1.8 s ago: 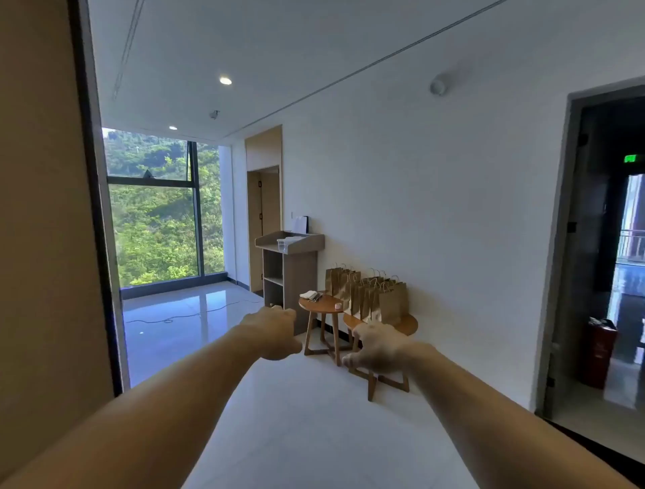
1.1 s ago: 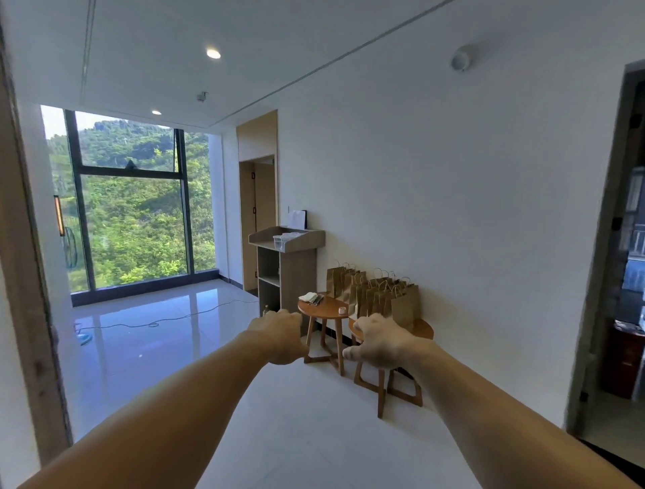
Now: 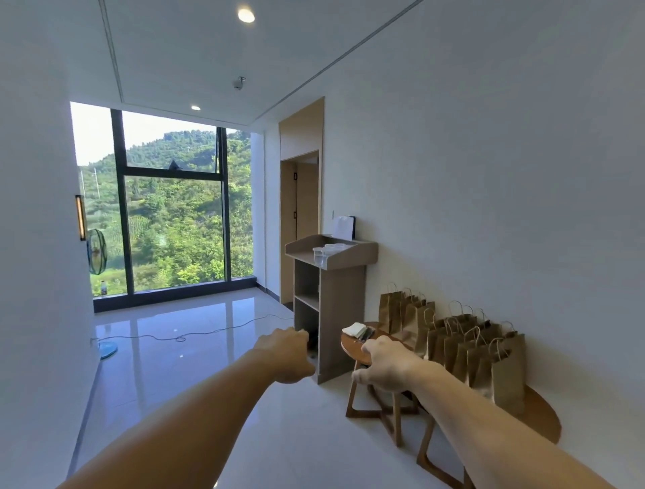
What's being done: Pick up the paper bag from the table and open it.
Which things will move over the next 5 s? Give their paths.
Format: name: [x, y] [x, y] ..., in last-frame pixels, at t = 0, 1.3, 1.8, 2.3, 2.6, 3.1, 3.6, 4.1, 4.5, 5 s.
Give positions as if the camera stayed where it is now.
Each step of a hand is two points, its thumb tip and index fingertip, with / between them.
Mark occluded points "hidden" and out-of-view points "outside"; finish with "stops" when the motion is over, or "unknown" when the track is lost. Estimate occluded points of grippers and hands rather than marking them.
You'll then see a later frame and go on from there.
brown paper bag: [424, 325] [424, 325] [424, 325] [424, 325] [424, 325] [424, 325] [424, 325] [413, 318] [392, 323] [388, 321]
left hand: [314, 360]/[309, 338] [308, 268]/[307, 264] [328, 262]/[329, 258] [356, 263]/[357, 259] [374, 270]/[377, 268] [395, 287]/[401, 287] [405, 298]/[409, 298] [400, 302]/[398, 306] [384, 310]/[378, 311] [381, 314]/[375, 315]
right hand: [349, 372]/[362, 346] [321, 276]/[328, 270] [339, 268]/[347, 264] [362, 267]/[370, 265] [380, 274]/[390, 273] [403, 292]/[412, 295] [422, 307]/[422, 309] [414, 309]/[414, 308] [392, 318]/[392, 319] [392, 316]/[394, 320]

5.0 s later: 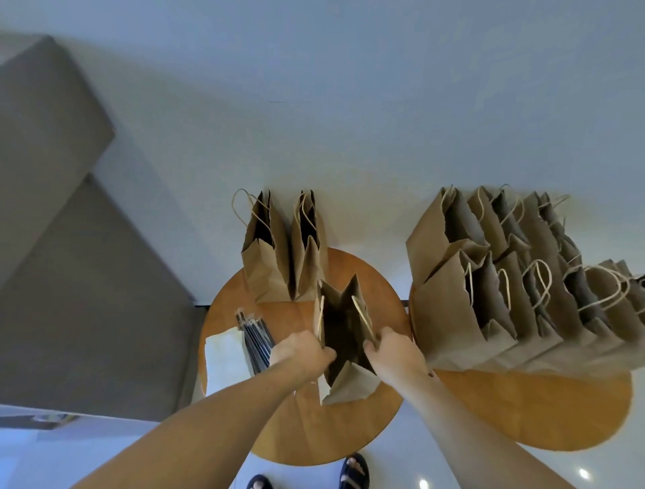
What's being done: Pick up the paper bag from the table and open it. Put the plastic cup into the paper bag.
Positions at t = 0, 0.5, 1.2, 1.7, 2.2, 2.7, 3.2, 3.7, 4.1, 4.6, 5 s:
brown paper bag: [346, 343] [349, 346] [334, 336] stops
clear lidded plastic cup: outside outside outside outside outside outside outside outside [160, 106] [363, 256] [347, 283]
left hand: [326, 348]/[314, 365] [305, 348]/[295, 364] [297, 295]/[279, 269] [11, 173]/outside outside outside outside outside [119, 129]/[110, 79] [315, 315]/[312, 289] [349, 372]/[331, 364]
right hand: [367, 336]/[376, 342] [382, 345]/[387, 341] [338, 286]/[331, 255] [139, 206]/[138, 170] outside outside outside outside [148, 122]/[131, 18] [354, 265]/[358, 209] [345, 296]/[342, 242]

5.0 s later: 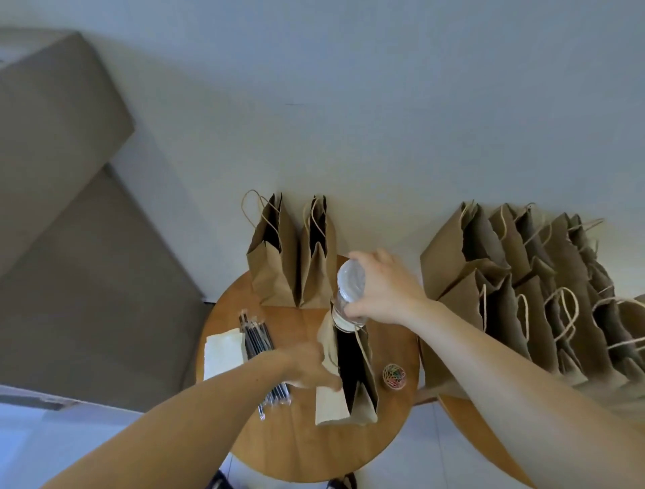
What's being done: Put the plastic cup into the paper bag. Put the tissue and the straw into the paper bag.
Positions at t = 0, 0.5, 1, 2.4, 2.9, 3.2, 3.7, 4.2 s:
brown paper bag: [346, 373] [354, 379] [355, 371] [357, 358] [349, 363] stops
clear lidded plastic cup: [351, 295] [354, 321] [345, 362] hidden [340, 371] stops
left hand: [346, 390]/[328, 379] [320, 353]/[318, 368] [310, 363]/[309, 372] [312, 351]/[310, 352] [265, 352]/[268, 345] [204, 357]/[204, 345] [197, 363]/[198, 355] [213, 352]/[203, 345]
right hand: [347, 309]/[349, 251] [358, 345]/[334, 288] [339, 378]/[331, 325] [319, 367]/[324, 332] [286, 269]/[278, 260] [228, 340]/[236, 345] [233, 360]/[247, 358] [229, 355]/[229, 351]

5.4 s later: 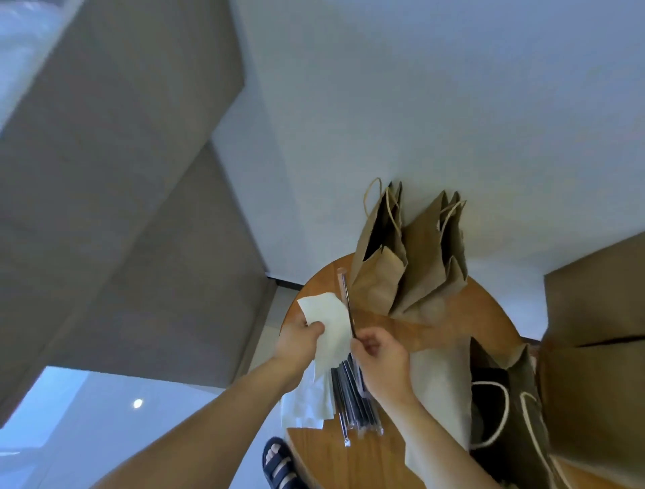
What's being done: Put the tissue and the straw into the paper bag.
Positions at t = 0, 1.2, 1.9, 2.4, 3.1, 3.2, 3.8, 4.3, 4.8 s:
brown paper bag: [479, 418] [479, 418] [489, 457] [492, 439] [492, 433] [498, 436] [515, 461] [518, 465] [507, 452]
white tissue: [329, 331] [546, 289] [506, 362] [466, 407] [456, 428] [464, 433] [477, 426] stops
wrapped black straw: [352, 328] [560, 297] [511, 384] [465, 428] [455, 423] [459, 427] [479, 445] [479, 445] hidden
left hand: [318, 327]/[320, 312] [544, 297]/[522, 267] [471, 427]/[455, 441] [450, 426]/[448, 448] [432, 417]/[430, 438] [437, 419]/[434, 438] [466, 434]/[454, 384] [499, 427]/[480, 407] [537, 482]/[488, 444]
right hand: [351, 340]/[351, 332] [545, 300]/[556, 288] [513, 384]/[519, 376] [464, 417]/[464, 419] [460, 401]/[467, 376] [469, 404]/[464, 382] [506, 351]/[532, 373] [510, 392]/[508, 374] [539, 391]/[519, 401]

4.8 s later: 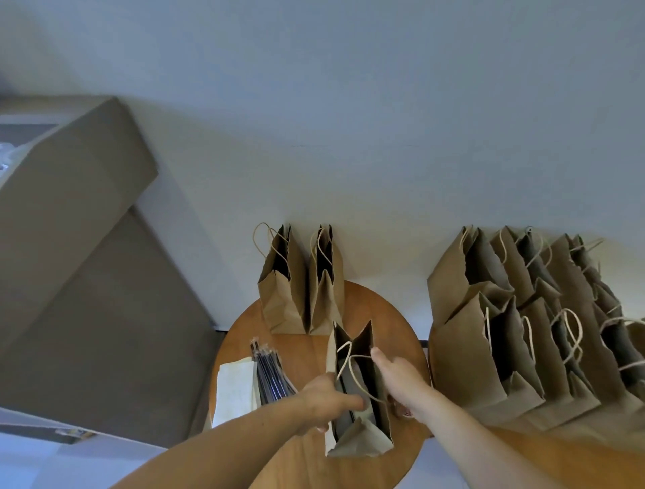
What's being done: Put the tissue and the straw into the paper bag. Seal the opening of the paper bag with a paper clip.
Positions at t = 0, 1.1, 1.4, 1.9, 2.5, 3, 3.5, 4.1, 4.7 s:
brown paper bag: [358, 395] [359, 384] [357, 383] [355, 380] [356, 378] [356, 379] [357, 381] [351, 394] [349, 394]
left hand: [368, 405]/[350, 396] [331, 369]/[328, 376] [336, 373]/[338, 377] [332, 373]/[334, 373] [333, 372]/[335, 373] [333, 372]/[335, 373] [334, 371]/[337, 375] [337, 373]/[341, 376] [335, 369]/[335, 375]
right hand: [373, 346]/[377, 364] [410, 351]/[406, 342] [416, 402]/[410, 403] [405, 404]/[406, 404] [394, 400]/[402, 398] [402, 403]/[401, 398] [404, 399]/[405, 393] [349, 374]/[344, 360] [350, 363]/[344, 349]

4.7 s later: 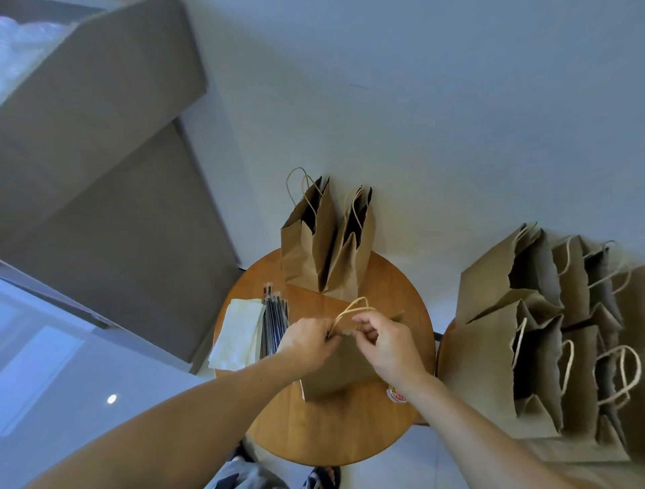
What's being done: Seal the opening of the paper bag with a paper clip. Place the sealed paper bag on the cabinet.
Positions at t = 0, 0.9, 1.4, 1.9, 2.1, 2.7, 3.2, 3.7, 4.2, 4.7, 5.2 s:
brown paper bag: [345, 361] [343, 359] [342, 356] [343, 355] [344, 355] [354, 354] [345, 355] [247, 350] outside outside outside
yellow paper clip: [355, 332] [346, 328] [347, 326] [346, 327] [347, 328] [349, 333] [342, 333] [246, 308] outside outside outside
left hand: [337, 334]/[336, 339] [336, 331]/[337, 338] [335, 329]/[335, 336] [336, 327]/[338, 334] [335, 328]/[336, 335] [337, 346]/[336, 328] [295, 346]/[299, 357] [182, 339]/[190, 344] outside unknown
right hand: [354, 332]/[351, 316] [348, 328]/[347, 321] [349, 325]/[341, 320] [350, 323]/[345, 320] [351, 329]/[354, 330] [381, 329]/[388, 311] [391, 325]/[389, 322] [304, 300]/[307, 294] outside outside outside

